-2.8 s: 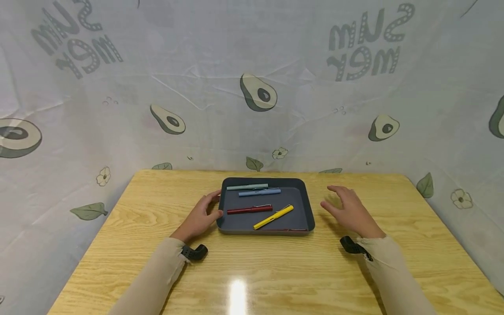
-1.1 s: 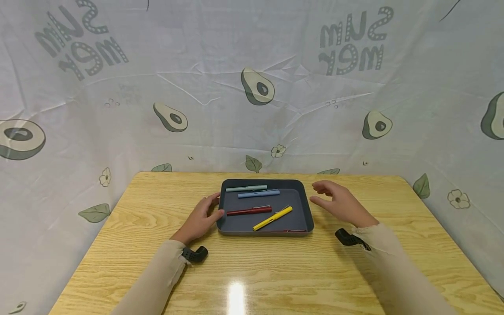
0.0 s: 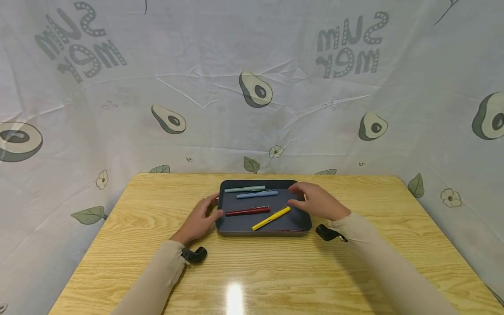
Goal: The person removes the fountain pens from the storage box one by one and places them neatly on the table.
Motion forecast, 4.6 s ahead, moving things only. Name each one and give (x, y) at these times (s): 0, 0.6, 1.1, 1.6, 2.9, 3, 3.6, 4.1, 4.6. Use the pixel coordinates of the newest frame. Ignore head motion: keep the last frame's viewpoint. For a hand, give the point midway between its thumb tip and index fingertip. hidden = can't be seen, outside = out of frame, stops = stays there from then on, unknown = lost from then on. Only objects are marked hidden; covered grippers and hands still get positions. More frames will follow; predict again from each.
right hand: (293, 197) (278, 201) (272, 209) (269, 209) (270, 210) (270, 211) (271, 210) (270, 209) (271, 205)

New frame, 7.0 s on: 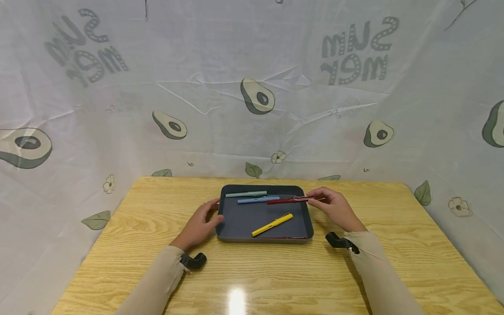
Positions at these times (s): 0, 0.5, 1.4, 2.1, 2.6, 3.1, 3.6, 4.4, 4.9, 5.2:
red fountain pen: (290, 200) (302, 196) (310, 193) (332, 190) (338, 200) (333, 205) (332, 206) (337, 210) (330, 212) (330, 212)
right hand: (312, 197) (320, 194) (327, 190) (350, 190) (355, 197) (347, 207) (347, 209) (349, 209) (347, 202) (342, 199)

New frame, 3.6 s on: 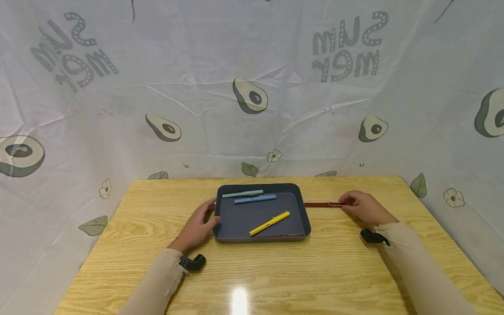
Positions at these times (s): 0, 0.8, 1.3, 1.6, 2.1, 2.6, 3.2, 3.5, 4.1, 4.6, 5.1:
right hand: (344, 205) (346, 205) (344, 198) (338, 195) (333, 194) (326, 193) (315, 191) (307, 190) (296, 189) (283, 186) (277, 188)

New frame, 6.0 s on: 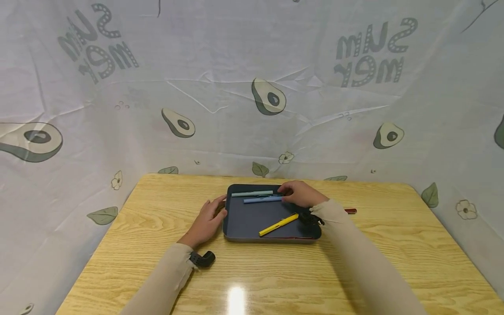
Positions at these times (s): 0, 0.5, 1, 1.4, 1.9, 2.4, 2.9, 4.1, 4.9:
blue fountain pen: (264, 199) (264, 199) (267, 200) (267, 200) (266, 202) (266, 205) (266, 205) (276, 201) (290, 193)
right hand: (284, 196) (284, 200) (288, 202) (289, 201) (288, 202) (287, 204) (287, 204) (297, 199) (313, 193)

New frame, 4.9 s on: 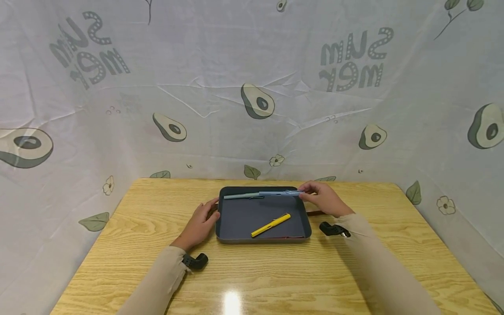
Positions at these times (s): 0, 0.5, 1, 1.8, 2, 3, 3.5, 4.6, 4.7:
blue fountain pen: (281, 193) (288, 193) (296, 194) (305, 194) (308, 194) (322, 192) (328, 193) (335, 194) (335, 195)
right hand: (303, 194) (309, 194) (317, 195) (326, 195) (329, 194) (345, 189) (347, 188) (337, 180) (335, 181)

